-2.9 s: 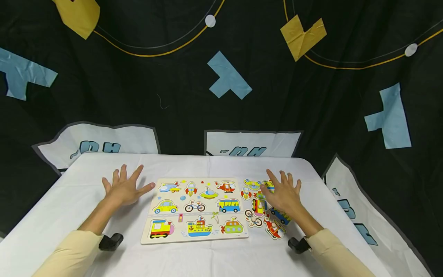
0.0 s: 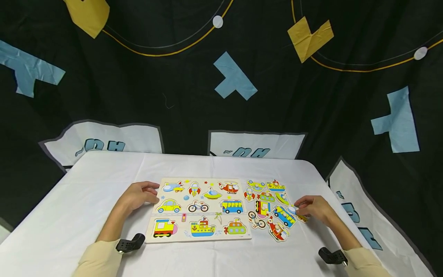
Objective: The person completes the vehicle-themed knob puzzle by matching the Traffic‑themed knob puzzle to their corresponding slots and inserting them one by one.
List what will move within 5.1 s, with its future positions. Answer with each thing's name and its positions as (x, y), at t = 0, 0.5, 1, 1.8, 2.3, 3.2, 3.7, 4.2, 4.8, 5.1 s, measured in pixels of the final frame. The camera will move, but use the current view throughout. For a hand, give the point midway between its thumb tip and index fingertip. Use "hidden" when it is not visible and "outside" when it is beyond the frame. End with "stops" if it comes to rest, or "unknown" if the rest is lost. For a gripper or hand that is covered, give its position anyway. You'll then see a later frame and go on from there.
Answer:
blue and yellow airplane puzzle piece: (297, 213) (296, 213) (296, 213) (276, 198) (252, 189) (210, 185) (191, 186) (178, 185) (172, 187) (171, 188)
right hand: (290, 207) (289, 208) (290, 208) (269, 193) (245, 185) (204, 181) (187, 181) (173, 181) (168, 182) (167, 183)

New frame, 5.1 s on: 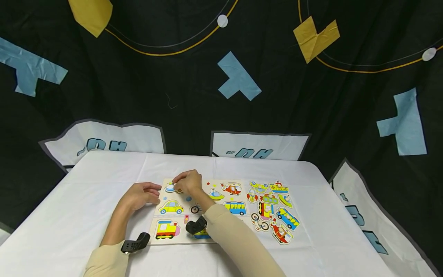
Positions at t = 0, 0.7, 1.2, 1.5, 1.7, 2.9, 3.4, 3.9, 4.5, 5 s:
right hand: (169, 184) (168, 183) (168, 185) (168, 185) (173, 181) (224, 174) (239, 182) (245, 189) (245, 193) (246, 194)

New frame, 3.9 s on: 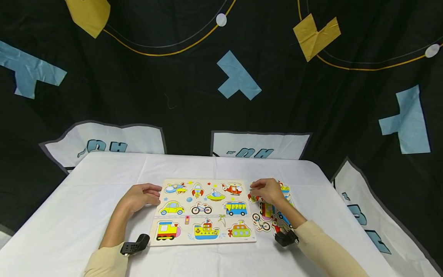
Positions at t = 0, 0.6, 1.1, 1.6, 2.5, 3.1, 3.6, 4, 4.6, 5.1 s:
red-finned rocket puzzle piece: (253, 197) (253, 197) (253, 197) (253, 197) (250, 193) (239, 190) (228, 189) (217, 189) (203, 190) (197, 192)
right hand: (245, 189) (246, 193) (246, 194) (246, 193) (244, 190) (232, 186) (221, 185) (211, 185) (197, 186) (192, 188)

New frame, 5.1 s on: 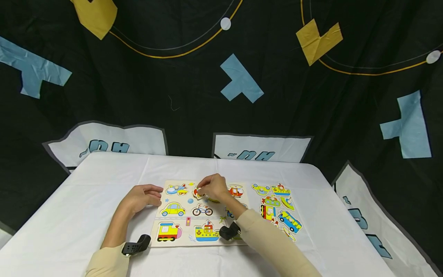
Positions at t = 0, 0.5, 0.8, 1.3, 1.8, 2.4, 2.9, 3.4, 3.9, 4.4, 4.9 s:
right hand: (193, 189) (191, 190) (192, 190) (192, 191) (192, 190) (201, 180) (222, 178) (240, 178) (258, 182) (273, 187) (280, 194)

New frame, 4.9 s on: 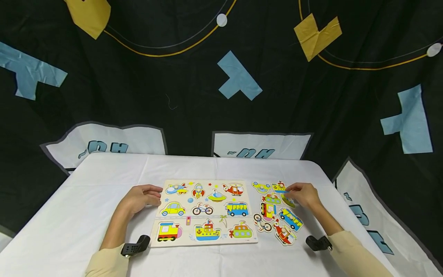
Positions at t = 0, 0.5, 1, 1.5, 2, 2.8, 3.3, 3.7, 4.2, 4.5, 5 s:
yellow flying saucer puzzle piece: (288, 200) (288, 201) (288, 201) (288, 201) (286, 197) (265, 192) (245, 192) (231, 195) (218, 197) stops
right hand: (281, 192) (281, 197) (282, 199) (282, 198) (281, 194) (258, 188) (240, 190) (225, 192) (214, 196) (212, 196) (210, 196)

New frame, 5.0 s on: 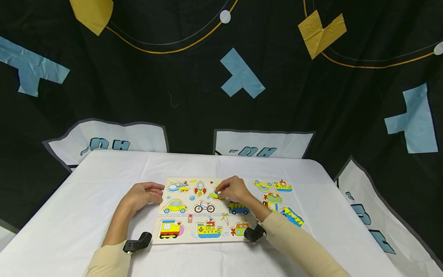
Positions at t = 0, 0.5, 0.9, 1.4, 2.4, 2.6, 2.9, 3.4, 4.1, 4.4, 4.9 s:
red helicopter puzzle piece: (285, 232) (285, 232) (285, 232) (285, 232) (285, 232) (285, 232) (285, 232) (285, 232) (286, 233) (285, 227) (275, 211)
right hand: (212, 194) (213, 192) (227, 184) (251, 189) (272, 214) (275, 220) (278, 226) (278, 229) (278, 228) (276, 223) (267, 207)

